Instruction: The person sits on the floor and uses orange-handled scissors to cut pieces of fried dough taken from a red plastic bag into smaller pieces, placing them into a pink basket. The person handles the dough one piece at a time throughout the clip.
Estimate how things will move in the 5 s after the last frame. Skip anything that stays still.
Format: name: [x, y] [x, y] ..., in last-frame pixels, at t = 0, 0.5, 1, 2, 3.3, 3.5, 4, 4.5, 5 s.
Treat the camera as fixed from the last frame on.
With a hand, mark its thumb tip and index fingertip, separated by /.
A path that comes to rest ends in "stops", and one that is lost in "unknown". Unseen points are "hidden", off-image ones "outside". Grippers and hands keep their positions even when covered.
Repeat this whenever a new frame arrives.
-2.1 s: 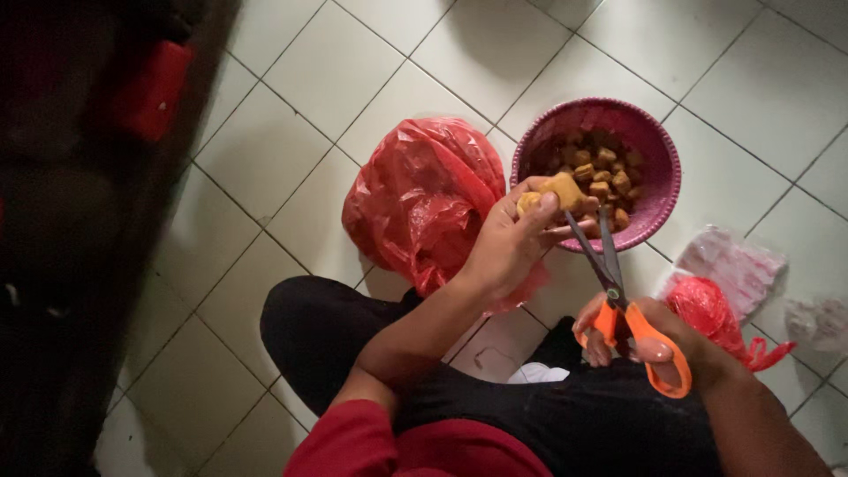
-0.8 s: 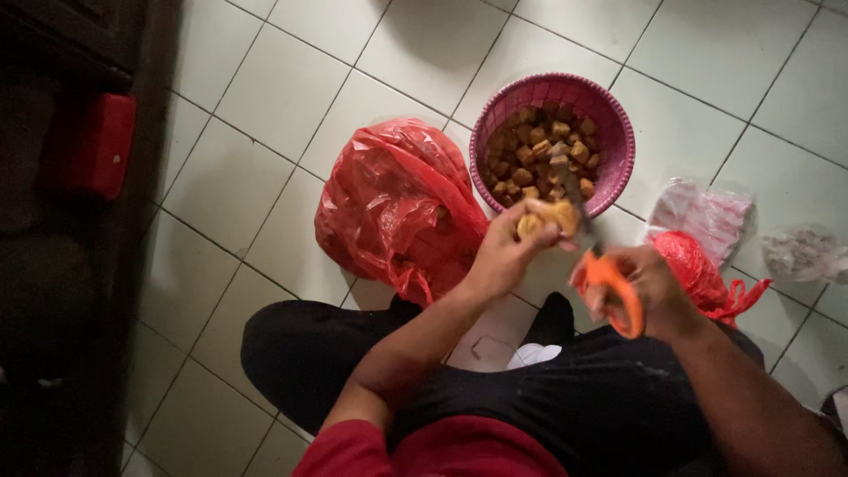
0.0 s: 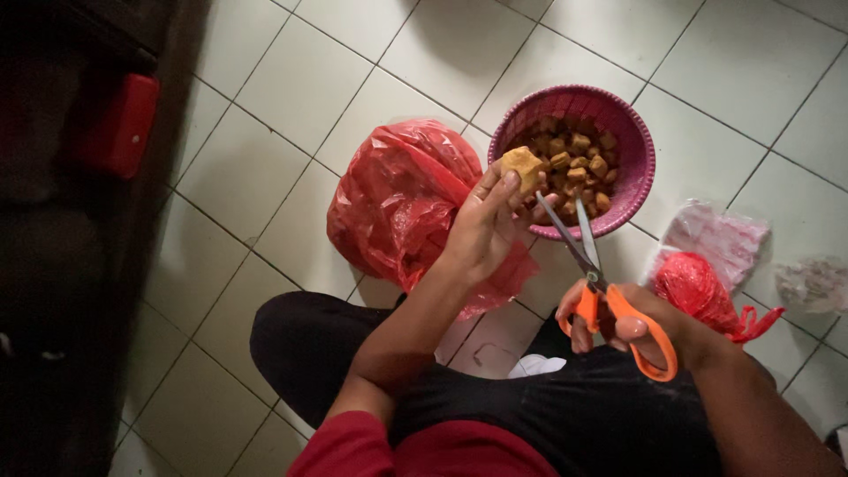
orange-handled scissors: [598, 284] [599, 287] [659, 258] [634, 254] [601, 253] [606, 248] [666, 234] [600, 276] [592, 287]
fried dough piece: [522, 170] [568, 232] [560, 152] hidden hidden hidden hidden hidden hidden
fried dough piece: hidden hidden hidden hidden [583, 253] [586, 243] [599, 253] [532, 187] [555, 221]
fried dough piece: hidden hidden hidden hidden hidden hidden [569, 251] [501, 202] [518, 232]
left hand: [512, 175]/[526, 156] [568, 248]/[572, 198] [558, 175]/[537, 138] [476, 271]/[476, 257] [573, 295]/[599, 249] [591, 265]/[605, 239] [585, 253]/[605, 235] [516, 195]/[537, 194] [539, 225]/[552, 226]
right hand: [631, 324]/[563, 315] [597, 317]/[578, 319] [637, 296]/[621, 293] [615, 292]/[603, 288] [574, 281]/[585, 253] [576, 279]/[596, 252] [617, 259]/[620, 261] [636, 322]/[567, 306] [618, 332]/[559, 315]

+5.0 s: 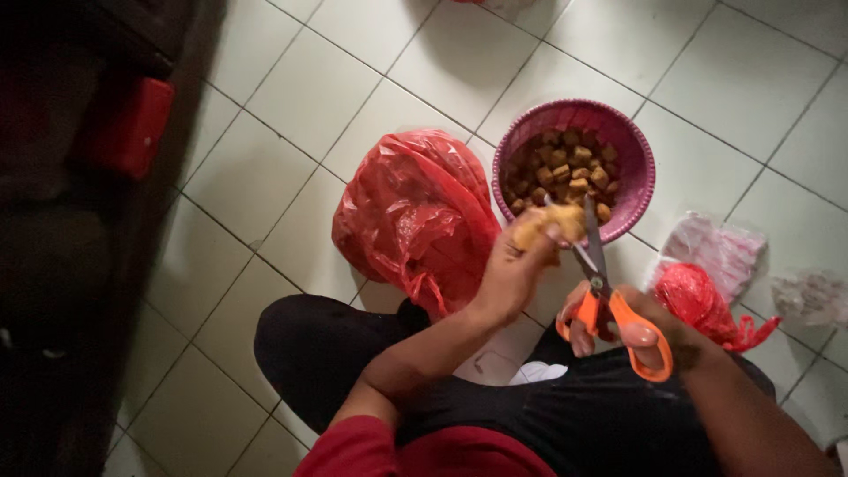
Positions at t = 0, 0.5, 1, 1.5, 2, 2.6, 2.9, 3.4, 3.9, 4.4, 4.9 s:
orange-handled scissors: [600, 286] [638, 253] [610, 274] [605, 287] [675, 247] [594, 278] [596, 282] [622, 265] [695, 258] [730, 260] [790, 255]
fried dough piece: [566, 221] [581, 152] hidden hidden hidden hidden hidden hidden hidden hidden hidden
fried dough piece: [529, 232] [535, 211] [541, 191] [555, 215] [555, 179] hidden hidden hidden hidden hidden hidden
fried dough piece: hidden hidden [551, 216] [555, 221] [558, 225] [532, 176] [557, 208] [561, 208] hidden hidden hidden
left hand: [549, 225]/[562, 226] [576, 195]/[587, 214] [528, 189]/[547, 180] [548, 215]/[560, 213] [566, 208]/[574, 196] [515, 175]/[526, 166] [548, 207]/[550, 177] [553, 210]/[555, 182] [497, 259]/[494, 239] [479, 252]/[472, 234] [478, 260]/[478, 246]
right hand: [628, 328]/[567, 316] [627, 296]/[616, 295] [643, 317]/[582, 312] [647, 327]/[581, 326] [673, 292]/[637, 285] [621, 316]/[565, 309] [622, 319]/[570, 317] [610, 307]/[603, 301] [650, 295]/[648, 291] [653, 300]/[652, 257] [719, 277]/[719, 220]

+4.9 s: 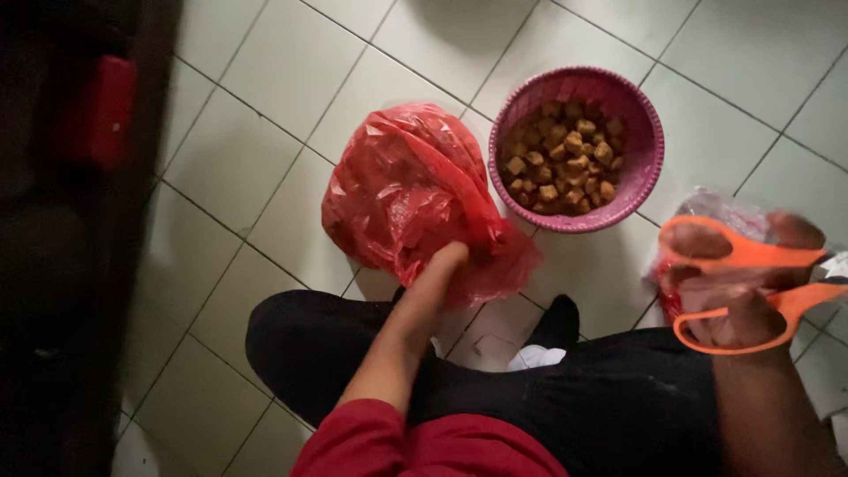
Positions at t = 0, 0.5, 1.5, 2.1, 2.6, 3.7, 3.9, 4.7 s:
orange-handled scissors: [824, 272] [800, 274] [604, 305] [600, 290] [609, 286] [548, 335] [544, 333] [579, 292]
fried dough piece: hidden [516, 157] [566, 227] [592, 258] [587, 238] hidden hidden hidden
left hand: [474, 245]/[474, 231] [524, 156]/[519, 150] [564, 236]/[559, 219] [594, 285]/[589, 250] [560, 244]/[568, 228] [481, 257]/[471, 227] [493, 261]/[505, 238] [543, 189]/[545, 219]
right hand: [739, 292]/[742, 227] [720, 299]/[699, 266] [625, 354]/[563, 335] [589, 332]/[588, 331] [600, 334]/[586, 331] [557, 354]/[561, 354] [551, 358]/[558, 349] [572, 330]/[570, 333]

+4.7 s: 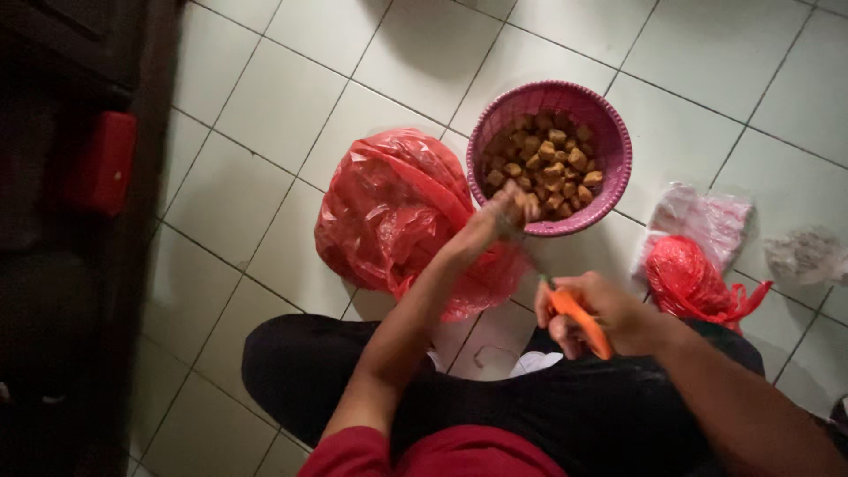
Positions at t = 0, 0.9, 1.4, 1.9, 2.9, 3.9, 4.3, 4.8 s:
orange-handled scissors: [551, 285] [566, 277] [560, 291] [565, 285] [546, 309] [568, 293] [610, 259] [624, 257]
fried dough piece: [525, 205] [546, 218] [548, 204] hidden hidden hidden hidden hidden
fried dough piece: hidden hidden hidden [494, 181] [551, 185] hidden hidden hidden
fried dough piece: hidden hidden hidden [481, 225] [516, 230] [535, 247] [535, 173] hidden
left hand: [514, 193]/[520, 222] [528, 199]/[564, 225] [539, 209]/[553, 206] [481, 188]/[503, 165] [520, 205]/[535, 198] [533, 255]/[539, 238] [538, 189]/[526, 171] [432, 225]/[436, 246]
right hand: [548, 321]/[548, 326] [555, 326]/[557, 327] [556, 336]/[554, 331] [597, 332]/[547, 334] [542, 338]/[550, 342] [574, 334]/[561, 335] [587, 297]/[588, 301] [602, 301]/[604, 303]

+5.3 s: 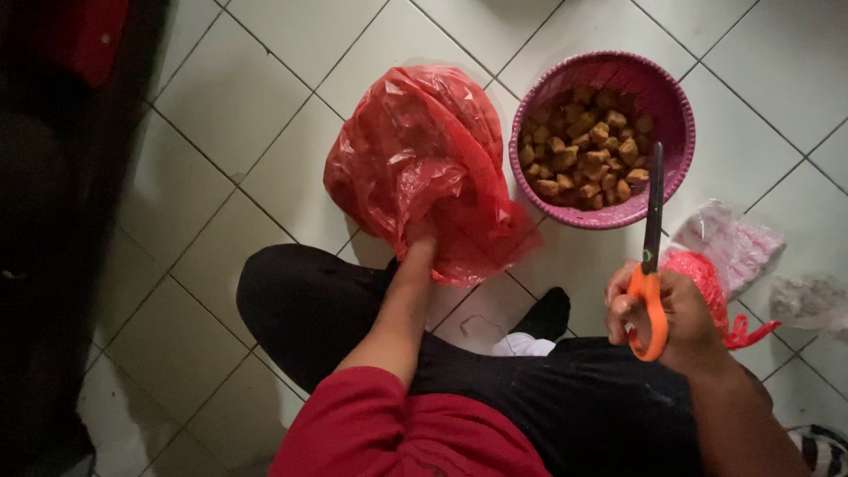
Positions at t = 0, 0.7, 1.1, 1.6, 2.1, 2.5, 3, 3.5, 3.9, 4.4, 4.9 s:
orange-handled scissors: [649, 265] [640, 267] [646, 267] [627, 297] [621, 301] [634, 276] [688, 263] [607, 313] [604, 307] [578, 306] [614, 290]
fried dough piece: hidden [519, 224] [612, 264] [586, 166] [601, 239] [599, 139] hidden hidden hidden hidden hidden
fried dough piece: hidden hidden hidden hidden hidden hidden [628, 261] [549, 186] [567, 243] hidden hidden
fried dough piece: hidden hidden hidden [561, 206] [549, 239] [568, 256] [590, 277] hidden hidden hidden [565, 172]
left hand: [437, 204]/[429, 221] [556, 179]/[553, 196] [607, 200]/[621, 211] [571, 172]/[589, 172] [587, 245]/[585, 235] [609, 205]/[631, 192] [621, 272]/[644, 244] [538, 184]/[551, 166] [584, 261]/[585, 231] [577, 173]/[592, 170] [547, 165]/[565, 146]
right hand: [614, 299]/[617, 306] [598, 299]/[605, 301] [602, 283]/[601, 266] [648, 363]/[575, 324] [644, 361]/[579, 335] [595, 305]/[607, 299] [633, 284]/[637, 286] [634, 372]/[570, 332] [606, 353]/[576, 338] [579, 333]/[567, 336] [633, 341]/[573, 313]

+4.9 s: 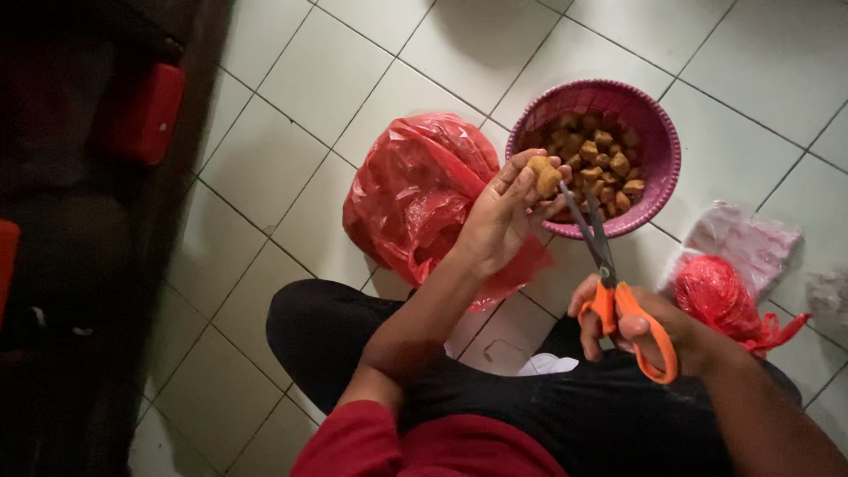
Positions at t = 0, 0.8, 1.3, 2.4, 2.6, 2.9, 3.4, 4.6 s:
orange-handled scissors: [608, 278] [640, 263] [659, 264] [631, 259] [632, 266] [634, 261] [617, 284] [619, 298]
fried dough piece: [545, 176] [582, 189] hidden hidden hidden hidden hidden hidden
fried dough piece: hidden hidden hidden hidden hidden [520, 220] [544, 173] hidden
left hand: [526, 171]/[541, 154] [588, 198]/[583, 173] [460, 235]/[448, 245] [474, 255]/[458, 253] [479, 261]/[463, 256] [533, 227]/[531, 222] [533, 182]/[547, 179] [516, 199]/[538, 192]
right hand: [628, 321]/[577, 309] [625, 312]/[621, 315] [645, 304]/[635, 311] [614, 297]/[613, 303] [614, 304]/[615, 309] [619, 305]/[614, 303] [642, 326]/[590, 327] [664, 333]/[600, 339]

